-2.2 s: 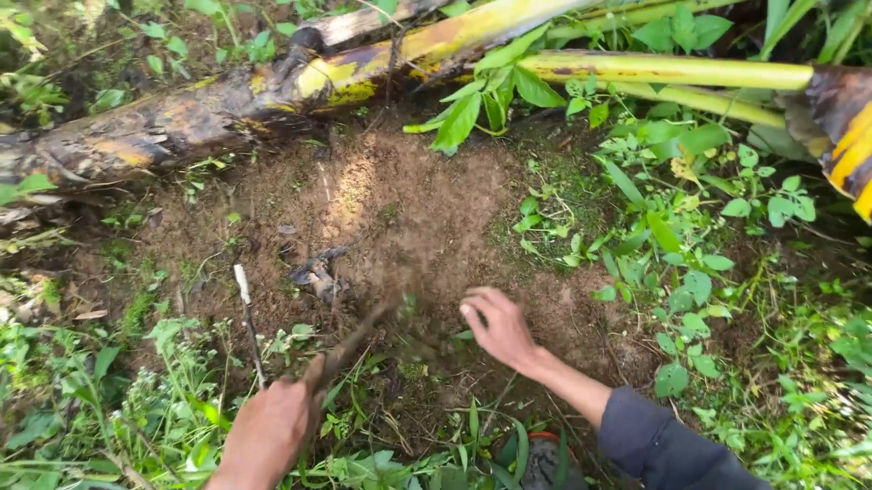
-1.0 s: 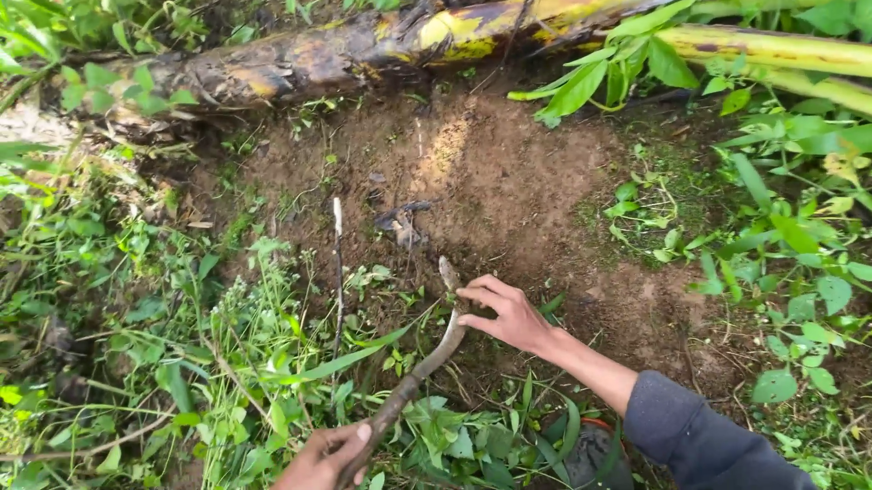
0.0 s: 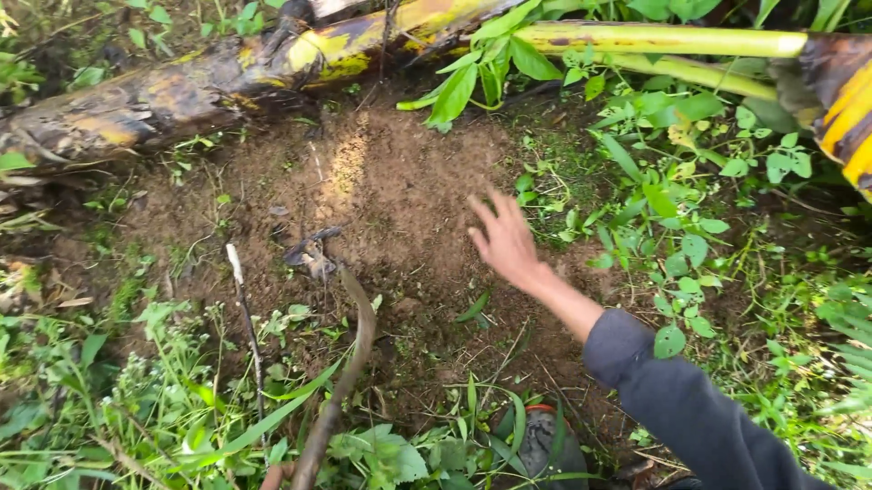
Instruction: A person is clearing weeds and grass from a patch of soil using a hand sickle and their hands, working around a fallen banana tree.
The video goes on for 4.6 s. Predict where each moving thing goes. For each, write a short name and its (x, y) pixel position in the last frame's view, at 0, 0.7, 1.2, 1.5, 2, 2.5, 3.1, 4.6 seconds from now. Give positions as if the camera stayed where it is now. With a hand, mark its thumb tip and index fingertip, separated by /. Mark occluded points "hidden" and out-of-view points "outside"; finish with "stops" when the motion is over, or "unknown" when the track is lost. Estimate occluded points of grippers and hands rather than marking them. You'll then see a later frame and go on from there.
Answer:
curved hand sickle: (354, 365) (547, 271) (537, 206) (532, 203) (526, 201) (540, 211) (572, 180) (540, 264)
thin curled green stem: (486, 106) (486, 106) (486, 106) (486, 106) (486, 106) (471, 123) (479, 103) (479, 103)
left hand: (337, 470)/(323, 452) (528, 331)/(512, 335) (536, 247)/(523, 266) (531, 244)/(525, 270) (524, 241)/(518, 262) (551, 258)/(537, 275) (560, 223)/(551, 241) (537, 304)/(533, 322)
right hand: (470, 226)/(467, 198) (607, 226)/(616, 209) (615, 223)/(615, 214) (619, 220)/(616, 209) (616, 224)/(616, 213) (614, 223)/(614, 212) (615, 221)/(614, 208) (612, 223)/(613, 202)

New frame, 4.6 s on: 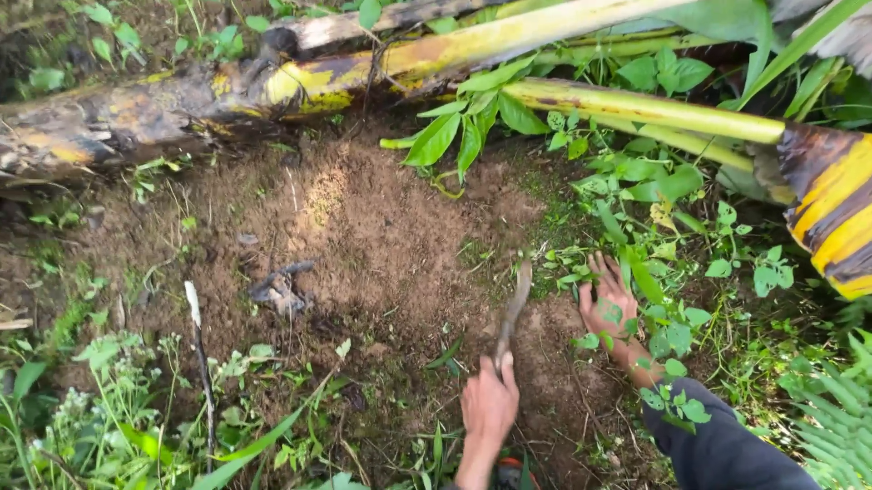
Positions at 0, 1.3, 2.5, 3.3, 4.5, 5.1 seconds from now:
curved hand sickle: (512, 316) (504, 328) (506, 355) (494, 372) (374, 446) (369, 436)
left hand: (507, 359)/(502, 375) (506, 375)/(495, 378) (497, 398)/(480, 402) (488, 414)/(483, 423) outside (383, 485)/outside
right hand: (587, 279)/(589, 258) (587, 280)/(590, 257) (588, 281)/(594, 258) (589, 278)/(594, 259) (481, 324)/(500, 289) (398, 412)/(394, 374)

